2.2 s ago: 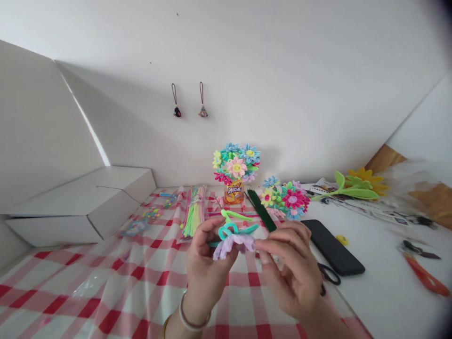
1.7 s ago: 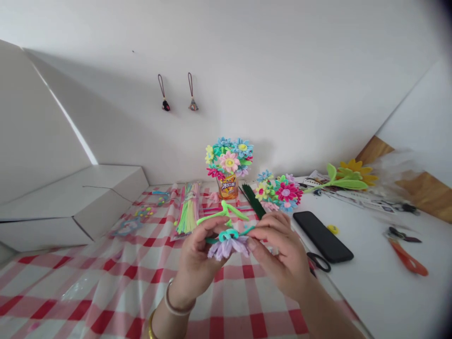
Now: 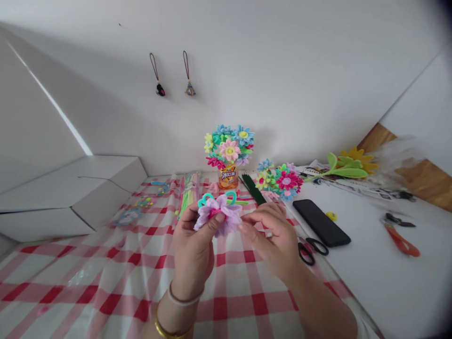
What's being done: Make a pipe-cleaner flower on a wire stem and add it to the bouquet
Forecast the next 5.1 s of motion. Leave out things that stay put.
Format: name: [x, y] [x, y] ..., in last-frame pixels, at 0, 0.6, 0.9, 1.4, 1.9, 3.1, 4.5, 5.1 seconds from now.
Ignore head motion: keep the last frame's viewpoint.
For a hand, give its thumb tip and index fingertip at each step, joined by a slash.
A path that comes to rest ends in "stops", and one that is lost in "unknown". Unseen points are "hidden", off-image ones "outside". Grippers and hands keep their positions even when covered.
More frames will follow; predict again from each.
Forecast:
lilac pipe-cleaner flower with green leaves: [220, 212] [222, 213] [215, 212] [230, 225] [233, 230] [224, 213] [229, 218] [228, 227]
left hand: [220, 215]/[209, 206] [225, 217]/[213, 209] [218, 213]/[206, 206] [233, 228]/[219, 199] [234, 229]/[221, 201] [223, 214]/[209, 197] [231, 219]/[219, 201] [230, 228]/[221, 199]
right hand: [243, 224]/[243, 224] [238, 230]/[239, 232] [234, 232]/[235, 226] [251, 218]/[251, 222] [251, 218]/[245, 222] [253, 219]/[252, 215] [250, 218]/[245, 221] [249, 219]/[252, 229]

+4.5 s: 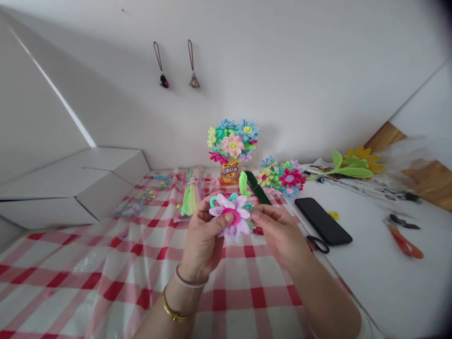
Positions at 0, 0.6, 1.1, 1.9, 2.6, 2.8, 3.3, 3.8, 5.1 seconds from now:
lilac pipe-cleaner flower with green leaves: [232, 213] [230, 221] [230, 217] [227, 209] [230, 217] [228, 220] [229, 213] [228, 215] [222, 206]
left hand: [234, 213]/[222, 195] [232, 222]/[224, 194] [236, 216]/[222, 192] [230, 211]/[216, 191] [228, 218]/[224, 195] [232, 221]/[224, 194] [237, 219]/[222, 195] [233, 220]/[221, 194] [221, 206]/[215, 195]
right hand: [252, 213]/[248, 216] [252, 215]/[254, 224] [248, 221]/[252, 224] [248, 221]/[244, 219] [251, 217]/[247, 224] [251, 215]/[247, 218] [248, 224]/[244, 229] [247, 220]/[243, 220] [236, 226]/[242, 221]

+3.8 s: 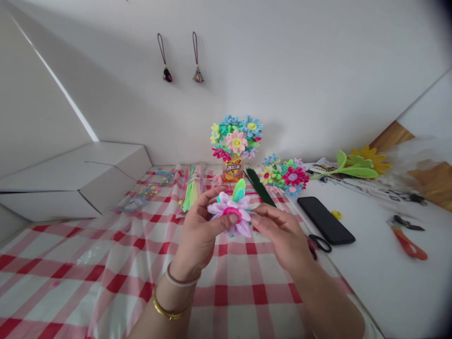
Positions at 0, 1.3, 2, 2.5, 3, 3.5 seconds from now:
lilac pipe-cleaner flower with green leaves: [232, 212] [225, 203] [227, 203] [221, 206] [188, 211] [187, 192]
left hand: [238, 217]/[225, 190] [225, 203]/[219, 191] [227, 204]/[220, 197] [214, 202]/[211, 191] [176, 203]/[180, 193] [146, 189]/[172, 181]
right hand: [251, 216]/[247, 217] [240, 222]/[246, 218] [240, 216]/[235, 215] [247, 214]/[243, 205] [234, 222]/[230, 212] [243, 202]/[237, 203]

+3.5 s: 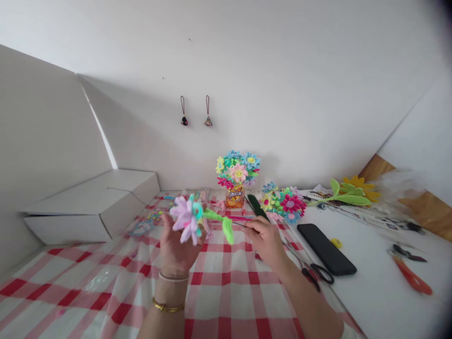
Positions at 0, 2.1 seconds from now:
lilac pipe-cleaner flower with green leaves: [198, 218] [235, 118]
left hand: [169, 215]/[189, 208] [238, 229]/[240, 240]
right hand: [245, 227]/[240, 228] [234, 154]/[240, 154]

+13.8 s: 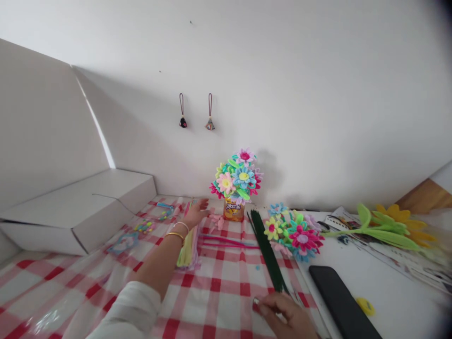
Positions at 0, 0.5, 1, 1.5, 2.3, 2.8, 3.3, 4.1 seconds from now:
single green wire stem: hidden hidden hidden hidden [269, 281] [255, 251] [241, 254] [239, 267]
left hand: [212, 211]/[210, 202] [214, 276]/[217, 283] [221, 283]/[220, 293] [229, 291]/[222, 306] [227, 287]/[229, 296] [240, 304]/[239, 300] [238, 308]/[235, 310] [191, 258]/[195, 259]
right hand: [260, 304]/[258, 310] [264, 313]/[259, 300] [259, 308]/[258, 305] [276, 277]/[276, 275] [265, 286]/[269, 296] [237, 315]/[238, 314] [238, 319]/[233, 314] outside

